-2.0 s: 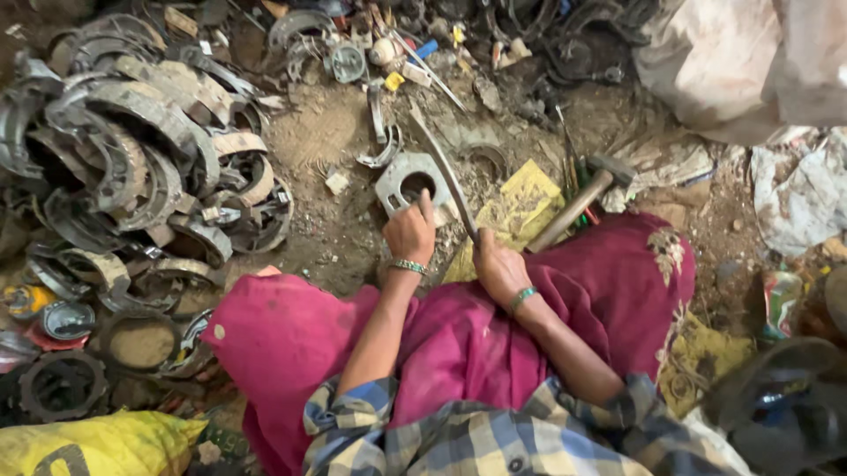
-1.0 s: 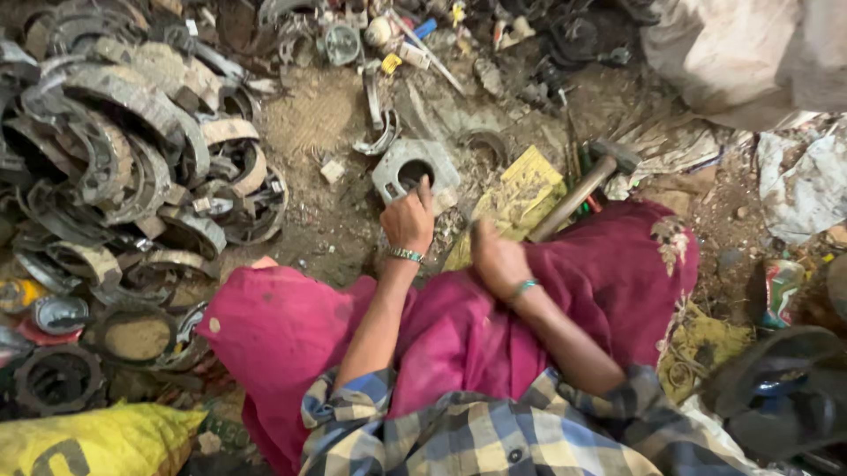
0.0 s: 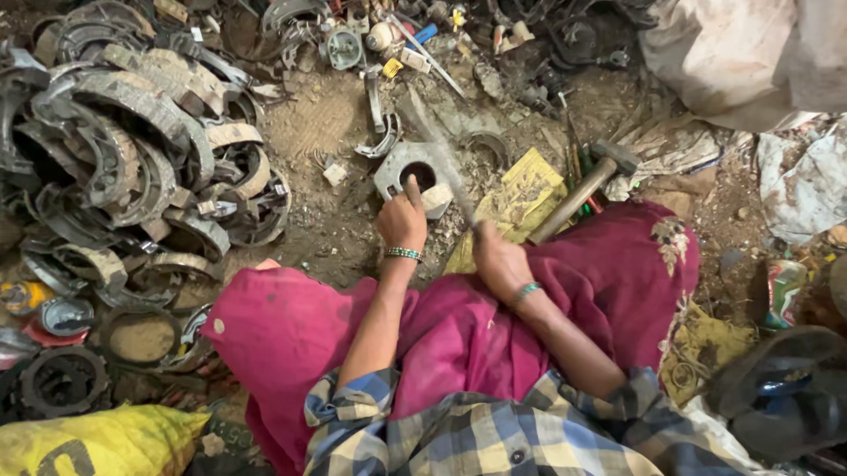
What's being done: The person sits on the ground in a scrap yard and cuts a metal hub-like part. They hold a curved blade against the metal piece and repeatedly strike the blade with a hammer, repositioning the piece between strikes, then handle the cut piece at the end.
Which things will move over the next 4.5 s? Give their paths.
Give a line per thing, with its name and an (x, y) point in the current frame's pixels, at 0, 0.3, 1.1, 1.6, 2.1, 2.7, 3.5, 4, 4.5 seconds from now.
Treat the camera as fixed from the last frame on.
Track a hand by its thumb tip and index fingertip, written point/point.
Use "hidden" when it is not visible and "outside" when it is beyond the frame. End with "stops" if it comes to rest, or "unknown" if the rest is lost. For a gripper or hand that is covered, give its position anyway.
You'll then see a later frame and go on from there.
curved steel blade: (447, 165) (475, 145) (515, 161) (463, 152) (448, 156) (497, 144) (488, 174) stops
brake shoe with pale lining: (438, 196) (441, 197) (434, 184) (442, 183) (441, 183) (429, 180) (423, 184) (396, 199) (67, 181)
left hand: (411, 178)/(411, 208) (421, 182)/(417, 207) (437, 187)/(421, 194) (434, 206)/(431, 197) (441, 212)/(432, 204) (424, 206)/(421, 207) (429, 211)/(419, 204) (406, 203)/(396, 200) (152, 170)/(97, 173)
right hand: (478, 243)/(484, 238) (483, 237)/(496, 228) (487, 230)/(500, 222) (486, 230)/(495, 226) (483, 225)/(490, 220) (487, 215)/(498, 206) (474, 221)/(491, 210) (481, 223)/(486, 212) (475, 228)/(484, 216)

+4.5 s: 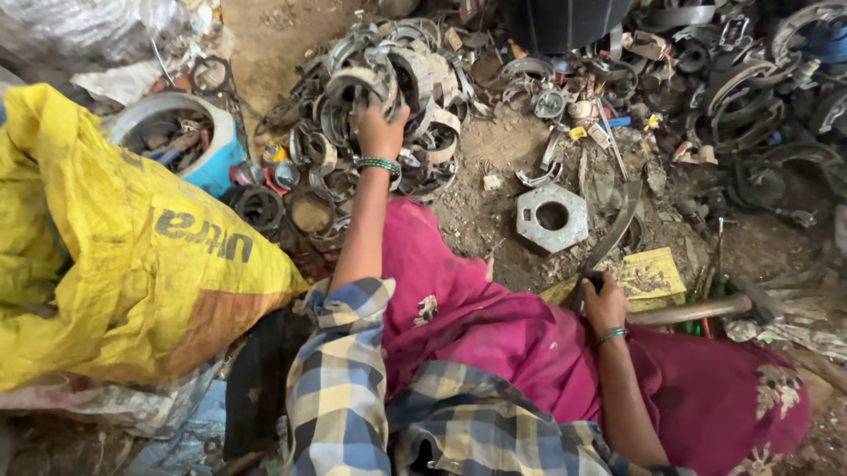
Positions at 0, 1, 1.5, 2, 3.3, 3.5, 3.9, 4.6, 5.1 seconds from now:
curved steel blade: (613, 235) (605, 251) stops
dark curved brake shoe: (635, 221) (635, 221) (644, 236) (671, 234) (589, 241) (586, 239) (582, 227) (574, 216) (569, 225)
left hand: (414, 97)/(387, 87) (559, 237)/(566, 216) (564, 236)/(571, 216) (560, 236)/(566, 218) (579, 233)/(576, 209) (582, 237)/(576, 222) (568, 230)/(566, 224) (557, 242)/(561, 220) (553, 244)/(557, 220)
right hand: (580, 270)/(593, 268) (651, 241)/(666, 239) (637, 245)/(653, 242) (680, 252)/(694, 257) (625, 241)/(601, 249) (625, 240)/(605, 251) (639, 235)/(617, 236) (748, 280)/(768, 278) (739, 283)/(738, 296)

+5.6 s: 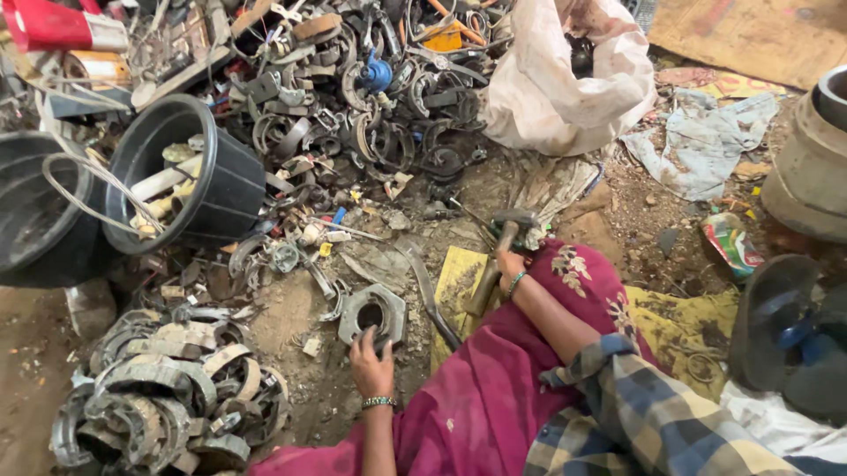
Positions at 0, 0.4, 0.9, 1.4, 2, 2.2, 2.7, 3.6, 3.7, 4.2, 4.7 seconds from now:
wooden-handled hammer: (503, 246) (505, 243) (501, 256) (434, 269) (444, 225) (474, 205) (429, 247) (441, 211) (452, 211) (430, 284) (411, 292)
left hand: (390, 341)/(371, 324) (390, 342)/(370, 322) (394, 346)/(368, 326) (391, 337)/(381, 323) (393, 337)/(385, 324) (393, 337)/(387, 328) (392, 337)/(387, 328) (386, 334)/(387, 327) (386, 334)/(387, 328) (391, 336)/(388, 329) (387, 335)/(388, 335)
right hand: (489, 248)/(487, 253) (489, 225)/(486, 233) (477, 228)/(479, 234) (427, 310)/(436, 295) (419, 287)/(419, 277) (434, 273)/(442, 256) (428, 303)/(427, 291) (399, 251)/(397, 241) (401, 247)/(399, 236) (436, 324)/(439, 309) (423, 310)/(428, 303)

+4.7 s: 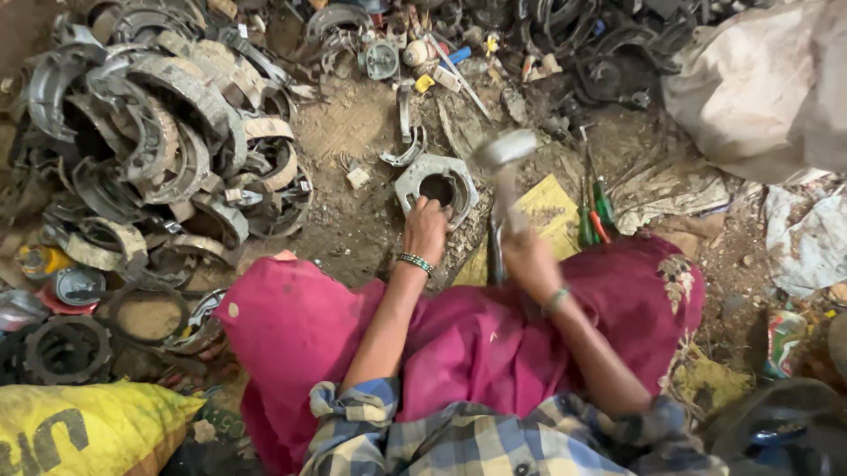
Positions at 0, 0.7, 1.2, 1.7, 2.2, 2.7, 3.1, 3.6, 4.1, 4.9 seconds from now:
wooden-handled hammer: (510, 198) (678, 164) (710, 161) (530, 229) (772, 197) (599, 212) (630, 182) (704, 182) (526, 233) (506, 252)
dark curved brake shoe: (461, 189) (460, 189) (460, 187) (460, 187) (459, 186) (459, 187) (458, 184) (460, 186) (459, 184) (440, 180)
left hand: (446, 219)/(446, 219) (447, 221)/(449, 211) (448, 217)/(449, 212) (446, 215)/(446, 215) (448, 219)/(452, 210) (448, 219)/(452, 208) (449, 215)/(454, 203) (456, 220)/(457, 209) (449, 218)/(451, 215) (439, 204)/(442, 199)
right hand: (521, 227)/(529, 224) (588, 211)/(593, 203) (631, 229)/(638, 214) (520, 265)/(527, 254) (654, 196)/(651, 190) (577, 260)/(585, 248) (568, 233)/(579, 194) (625, 240)/(626, 231) (517, 268)/(529, 261) (508, 286)/(519, 268)

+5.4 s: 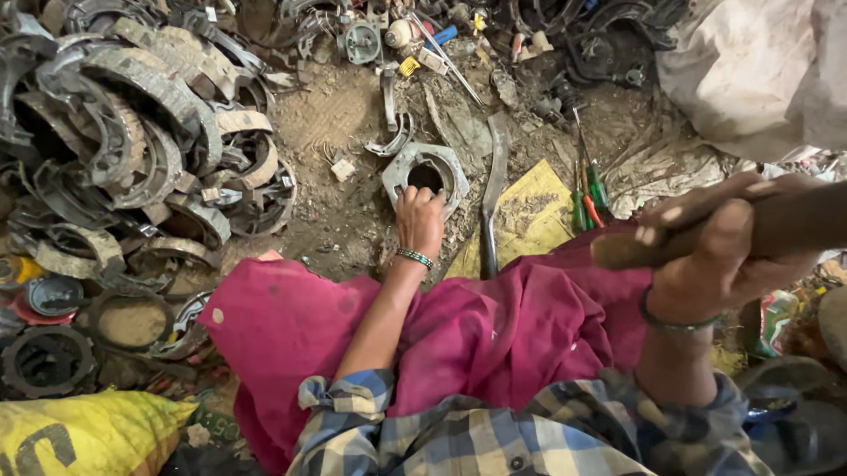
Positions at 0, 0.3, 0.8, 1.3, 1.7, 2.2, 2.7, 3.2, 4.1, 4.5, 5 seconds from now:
wooden-handled hammer: (794, 222) (492, 224) (790, 209) (522, 212) (545, 220) (546, 219) (617, 177) (619, 171) (540, 216) stops
dark curved brake shoe: (447, 175) (433, 178) (449, 178) (448, 177) (449, 177) (448, 182) (447, 187) (446, 185) (450, 189) (447, 209) (451, 201)
left hand: (446, 205)/(445, 196) (434, 203)/(437, 196) (440, 219)/(441, 202) (438, 210)/(441, 202) (452, 214)/(440, 187) (426, 217)/(435, 204) (430, 216)/(432, 212) (428, 208)/(433, 201) (450, 210)/(446, 191) (428, 181)/(422, 174) (451, 235)/(436, 195)
right hand: (716, 228)/(706, 210) (503, 259)/(504, 251) (669, 228)/(672, 228) (515, 245)/(523, 246) (533, 232)/(529, 236) (531, 249)/(539, 228) (560, 220)/(585, 211) (570, 226)/(593, 206) (529, 232)/(525, 230) (534, 226)/(529, 229) (535, 227)/(532, 228)

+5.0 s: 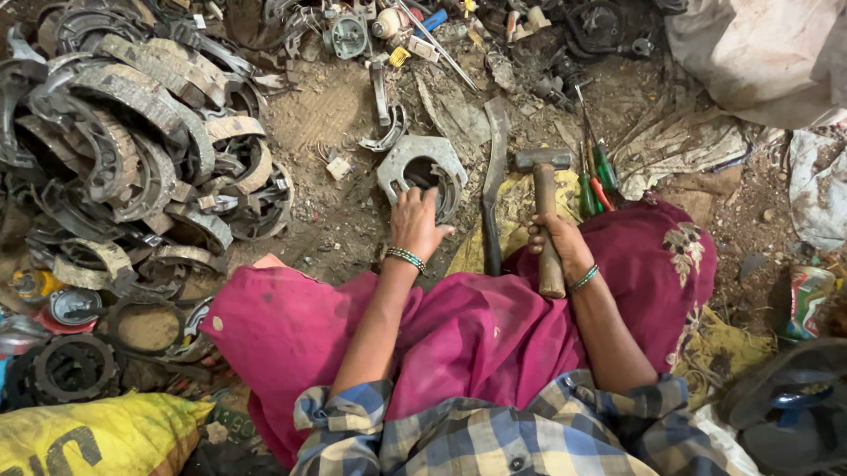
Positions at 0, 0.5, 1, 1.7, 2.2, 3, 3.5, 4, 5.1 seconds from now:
wooden-handled hammer: (545, 205) (545, 204) (529, 201) (494, 202) (758, 160) (770, 155) (571, 163) (497, 205) (603, 167)
dark curved brake shoe: (449, 193) (454, 176) (449, 176) stops
left hand: (451, 228)/(433, 188) (446, 213)/(440, 193) (438, 213)/(436, 191) (429, 199)/(430, 201) (433, 201)/(431, 200) stops
right hand: (537, 214)/(534, 215) (535, 212)/(531, 215) (518, 227)/(525, 217) (499, 237)/(513, 217) (636, 178)/(651, 171) (636, 169)/(661, 159) (550, 218)/(567, 198) (503, 236)/(516, 215) (579, 241)/(593, 217)

